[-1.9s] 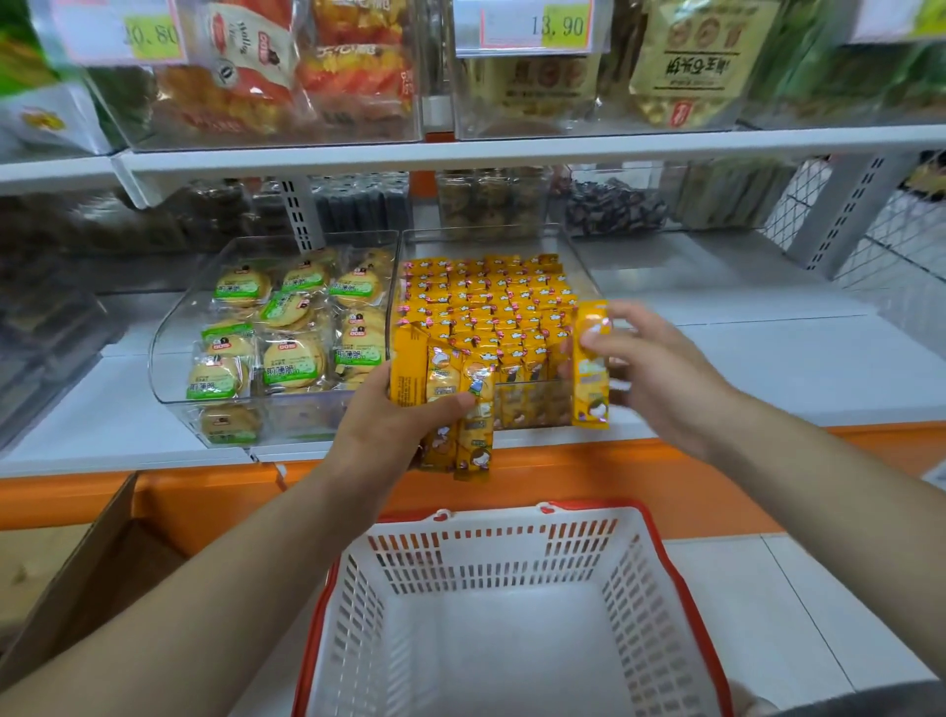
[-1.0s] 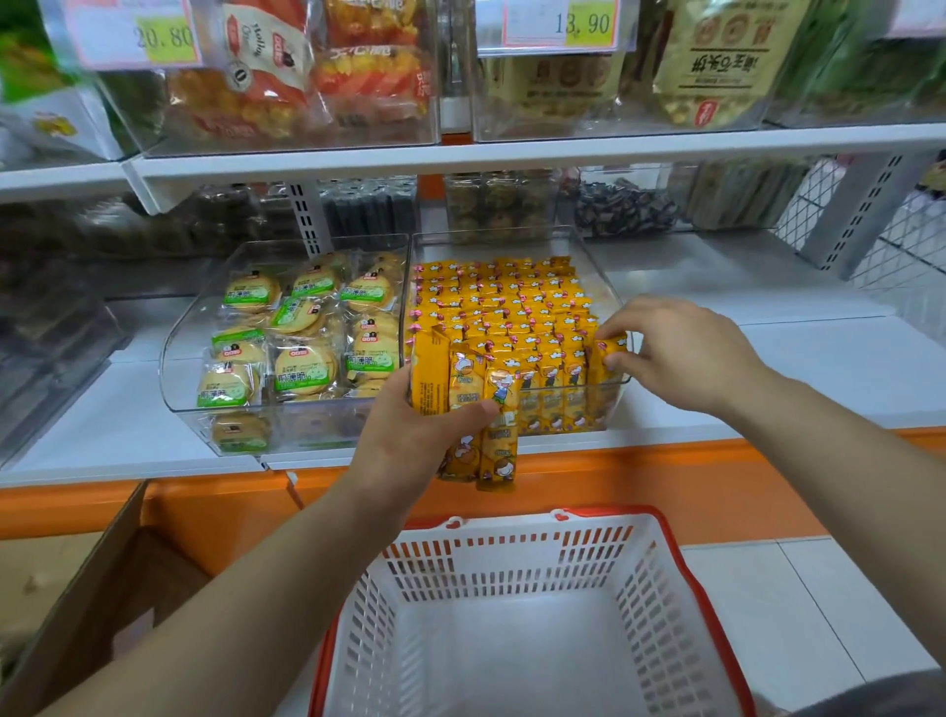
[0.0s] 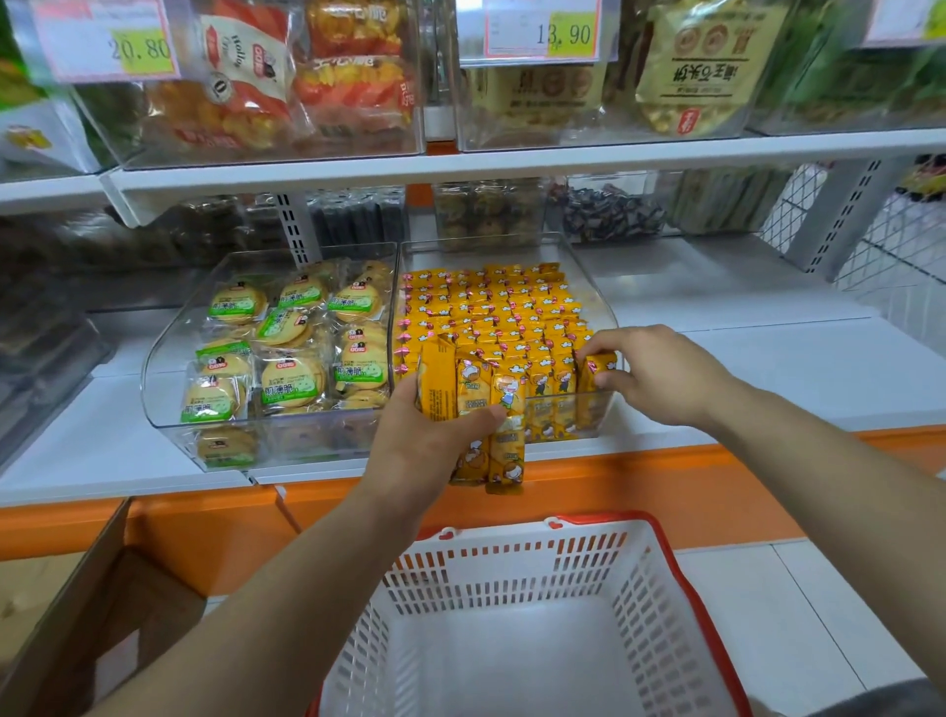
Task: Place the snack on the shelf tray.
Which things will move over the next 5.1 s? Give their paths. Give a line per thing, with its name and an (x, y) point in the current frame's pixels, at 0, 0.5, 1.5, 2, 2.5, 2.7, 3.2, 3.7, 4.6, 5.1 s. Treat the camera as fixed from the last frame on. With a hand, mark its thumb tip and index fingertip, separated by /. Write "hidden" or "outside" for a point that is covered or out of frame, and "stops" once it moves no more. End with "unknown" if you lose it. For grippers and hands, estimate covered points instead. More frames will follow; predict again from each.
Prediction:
yellow snack bar packet: (507, 429) (520, 350) hidden hidden hidden hidden hidden hidden hidden (553, 332)
yellow snack bar packet: (473, 412) (511, 313) (477, 321) stops
yellow snack bar packet: (438, 387) (490, 279) (439, 311) stops
left hand: (501, 407)/(472, 377) (533, 324)/(485, 276) (586, 339)/(576, 348) (587, 330)/(584, 335) (581, 325)/(578, 329) (584, 324)/(579, 330) (603, 333)/(600, 330) (603, 345)/(591, 338) (563, 352)/(556, 301) (564, 352)/(565, 310)
right hand: (594, 374)/(577, 355) (599, 373)/(578, 347) (606, 380)/(596, 358) (604, 376)/(593, 364) (607, 377)/(585, 353) (601, 375)/(584, 358) (603, 413)/(587, 382) (598, 417)/(588, 379) (599, 398)/(588, 357) (584, 300)/(584, 301)

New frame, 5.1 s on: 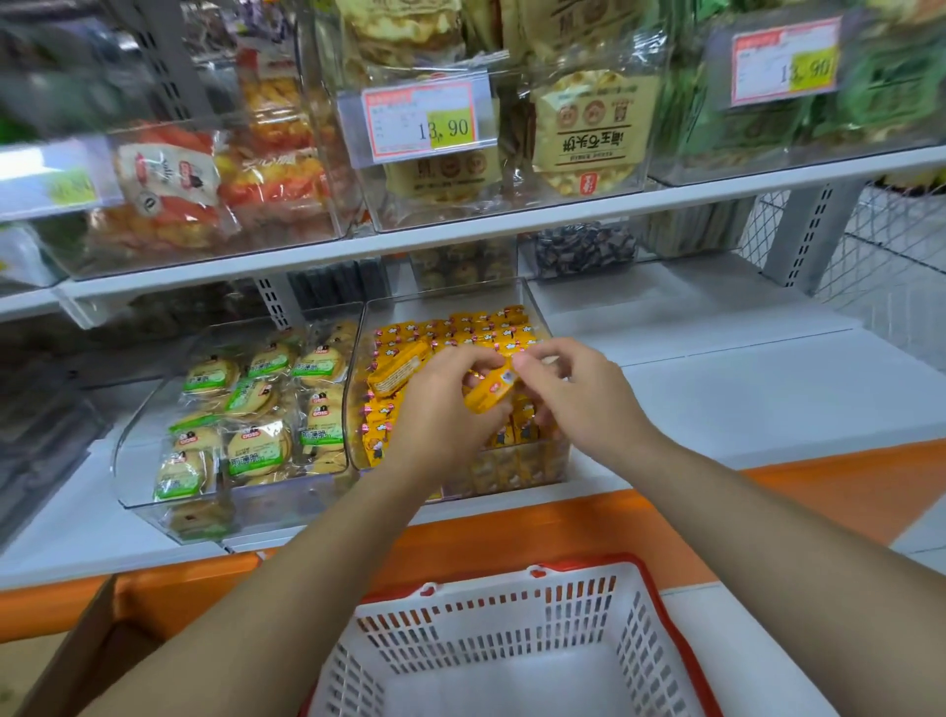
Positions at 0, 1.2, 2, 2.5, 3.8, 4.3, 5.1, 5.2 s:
yellow snack bar packet: (492, 386) (528, 365) (529, 407) (526, 433) hidden hidden hidden hidden
yellow snack bar packet: (417, 382) (417, 382) (417, 382) (417, 382) (501, 378) (555, 361) (499, 391) (494, 403)
left hand: (508, 404)/(504, 363) (503, 402)/(497, 383) (508, 397)/(509, 406) (513, 393)/(514, 396) (501, 404)/(490, 372) (490, 418)/(497, 406) (483, 394)/(482, 399) (483, 393)/(480, 394)
right hand: (515, 355)/(521, 353) (535, 349)/(532, 315) (538, 410)/(526, 381) (522, 420)/(511, 410) (517, 351)/(528, 331) (573, 339)/(589, 318) (524, 377)/(524, 346) (510, 396)/(507, 366)

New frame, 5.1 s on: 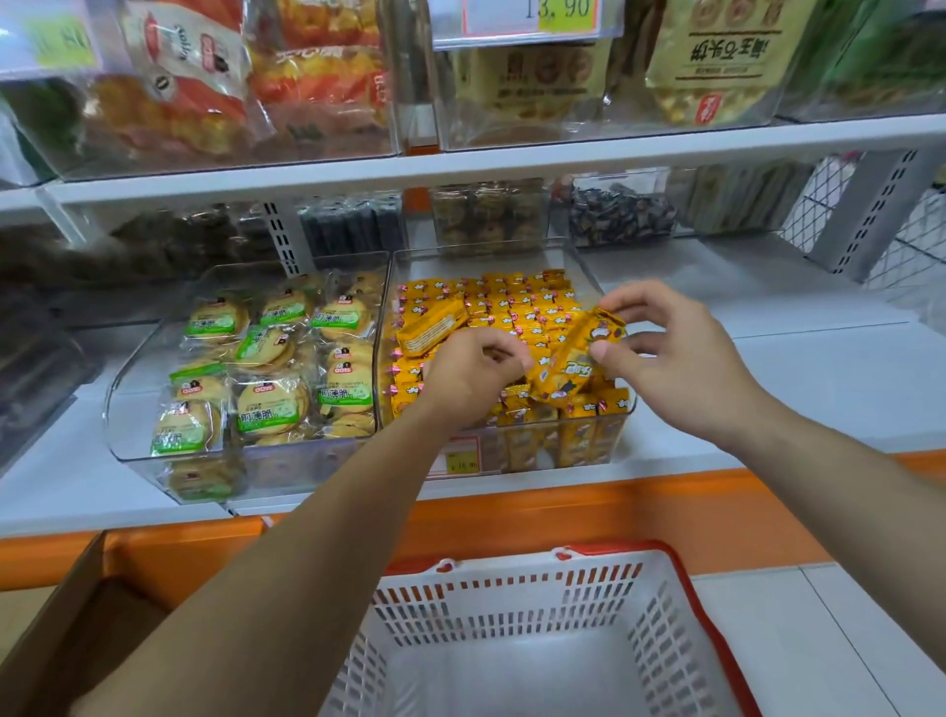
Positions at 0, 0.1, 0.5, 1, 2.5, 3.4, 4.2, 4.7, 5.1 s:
yellow snack bar packet: (573, 356) (566, 370) (551, 404) (550, 420) hidden hidden hidden hidden hidden
yellow snack bar packet: (432, 325) (432, 325) (432, 325) (432, 325) (562, 363) (594, 343) (521, 410) (522, 420) (521, 425)
left hand: (531, 362)/(531, 368) (531, 361)/(528, 362) (529, 366)/(534, 362) (521, 370)/(528, 371) (528, 361)/(541, 356) (513, 396)/(508, 383) (502, 369)/(502, 372) (505, 378)/(509, 379) (502, 397)/(508, 372)
right hand: (591, 345)/(597, 308) (572, 365)/(576, 329) (548, 394)/(541, 364) (547, 457)/(538, 404) (573, 346)/(567, 338) (594, 324)/(610, 288) (511, 399)/(511, 374) (521, 420)/(516, 393) (516, 450)/(512, 401)

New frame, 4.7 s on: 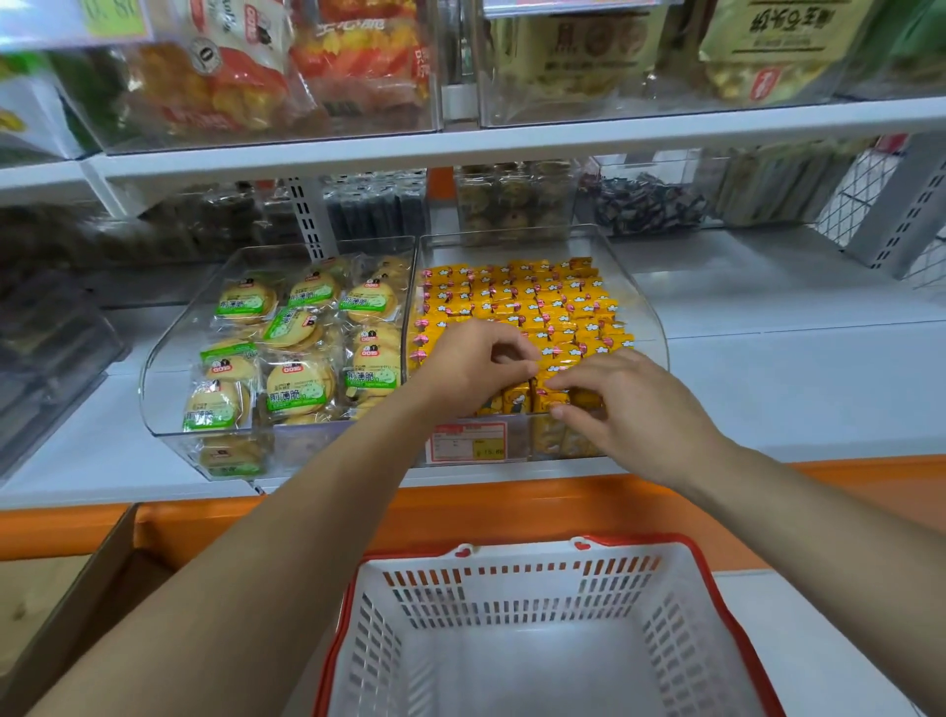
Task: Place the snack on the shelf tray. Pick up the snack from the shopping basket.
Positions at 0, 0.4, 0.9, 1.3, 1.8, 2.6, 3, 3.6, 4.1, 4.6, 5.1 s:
yellow snack bar packet: hidden hidden outside outside outside (580, 696) (601, 602) (577, 486) (568, 494) (585, 459) (535, 345)
yellow snack bar packet: hidden hidden outside outside outside (549, 694) (551, 590) (527, 469) (516, 478) (439, 456) (409, 437)
pink snack bar packet: hidden hidden outside outside outside (498, 695) (496, 601) (461, 490) (471, 495) hidden hidden
yellow snack bar packet: hidden hidden outside outside outside (475, 676) (452, 607) (409, 495) (428, 495) (376, 462) (334, 439)
left hand: (533, 365)/(537, 365) (530, 383)/(536, 358) (454, 677)/(447, 652) outside outside (509, 659)/(503, 653) (512, 541)/(506, 533) (466, 430)/(475, 430) (477, 413)/(486, 428) (461, 439)/(435, 417) (429, 418)/(405, 400)
right hand: (549, 406)/(544, 379) (544, 436)/(539, 387) (511, 624)/(515, 608) outside outside (540, 665)/(539, 655) (542, 560)/(533, 531) (530, 439)/(518, 423) (513, 448)/(510, 415) (562, 396)/(543, 420) (515, 328)/(539, 299)

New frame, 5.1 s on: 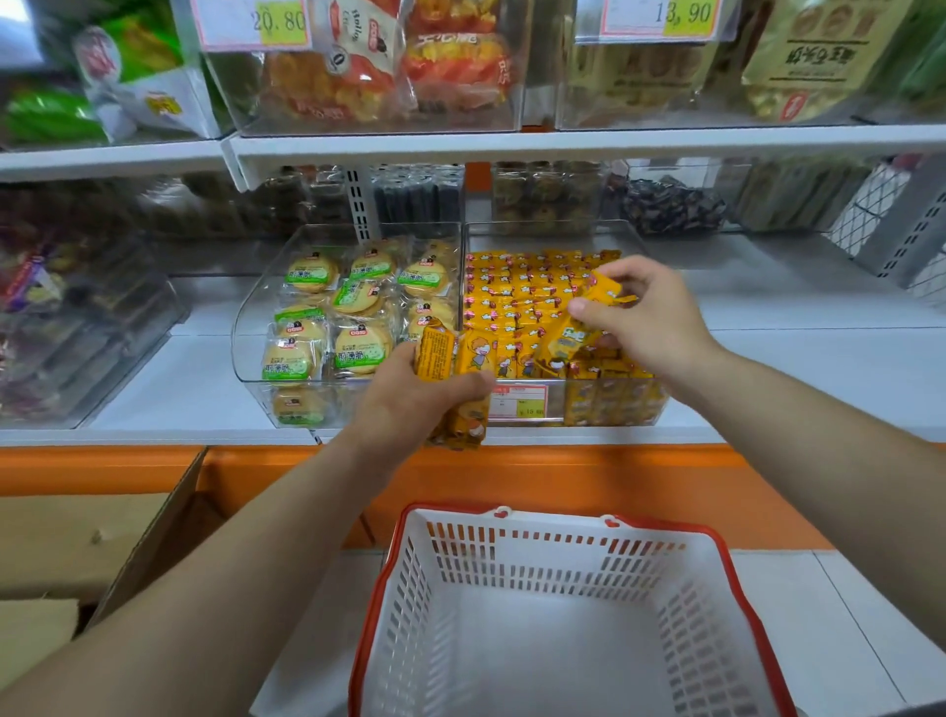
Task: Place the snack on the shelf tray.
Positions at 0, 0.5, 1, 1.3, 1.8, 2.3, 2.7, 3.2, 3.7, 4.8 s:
yellow snack bar packet: (579, 319) (559, 363) (563, 369) (561, 367) hidden hidden hidden hidden hidden hidden
yellow snack bar packet: (473, 389) (461, 379) (464, 383) (467, 382) (478, 389) (535, 401) (578, 355) (539, 344) (529, 366) hidden
pink snack bar packet: hidden hidden hidden hidden hidden hidden (494, 396) (456, 387) (443, 384) (515, 400)
yellow snack bar packet: (435, 374) (424, 365) (427, 366) (430, 364) (443, 371) (496, 378) (464, 373) (429, 363) (415, 358) (481, 389)
left hand: (492, 373)/(466, 360) (479, 366)/(454, 351) (483, 367)/(458, 353) (483, 367)/(459, 351) (497, 373)/(469, 360) (560, 386)/(537, 369) (514, 377)/(501, 373) (476, 361)/(462, 357) (463, 352)/(452, 347) (522, 397)/(524, 374)
right hand: (566, 303)/(586, 280) (541, 356)/(545, 334) (551, 354)/(551, 339) (556, 366)/(546, 346) (543, 412)/(541, 359) (538, 354)/(533, 349) (597, 314)/(596, 303) (527, 342)/(536, 309) (529, 369)/(532, 352) (517, 366)/(532, 344)

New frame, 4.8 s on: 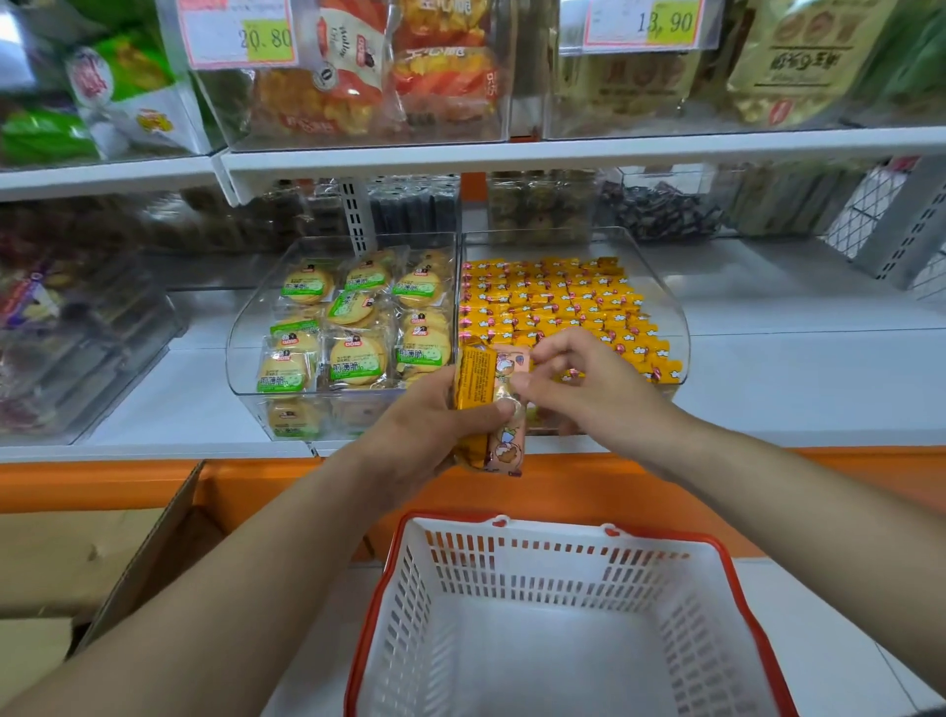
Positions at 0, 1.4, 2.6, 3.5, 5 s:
pink snack bar packet: (508, 409) (482, 368) hidden (477, 368) hidden
yellow snack bar packet: (475, 399) (393, 385) (526, 379) (516, 337) hidden
left hand: (515, 406)/(518, 383) (422, 375)/(411, 351) (507, 401)/(493, 362) (479, 375)/(472, 337) (498, 427)/(506, 380)
right hand: (509, 375)/(525, 353) (467, 374)/(473, 352) (546, 407)/(549, 365) (512, 328)/(524, 289) (474, 356)/(477, 352)

